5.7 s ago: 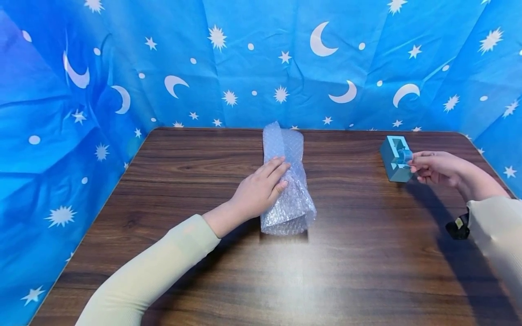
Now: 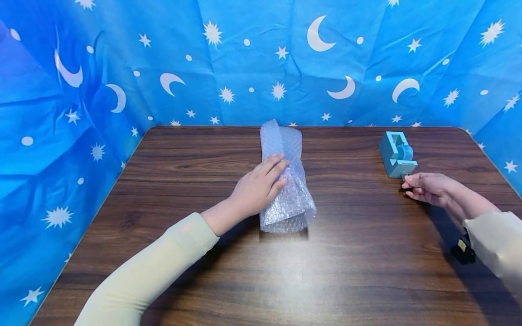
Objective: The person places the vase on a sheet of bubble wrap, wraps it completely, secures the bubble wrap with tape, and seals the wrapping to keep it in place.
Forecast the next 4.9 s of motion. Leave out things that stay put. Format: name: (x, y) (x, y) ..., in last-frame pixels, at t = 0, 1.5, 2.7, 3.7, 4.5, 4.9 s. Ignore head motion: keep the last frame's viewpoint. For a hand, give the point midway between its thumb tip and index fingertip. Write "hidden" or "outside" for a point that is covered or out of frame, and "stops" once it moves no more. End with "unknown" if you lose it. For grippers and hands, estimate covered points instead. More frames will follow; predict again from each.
piece of clear tape: (405, 179) (330, 152) (290, 145) (290, 151) stops
right hand: (388, 179) (317, 155) (279, 146) (279, 153) stops

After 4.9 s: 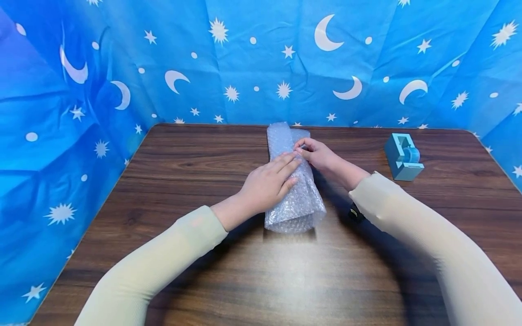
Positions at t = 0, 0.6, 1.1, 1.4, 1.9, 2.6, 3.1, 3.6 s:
left hand: (287, 169) (284, 166) (273, 163) unknown
right hand: (285, 150) (288, 151) (290, 161) (290, 158) (295, 157) (302, 162) (348, 124) (341, 120)

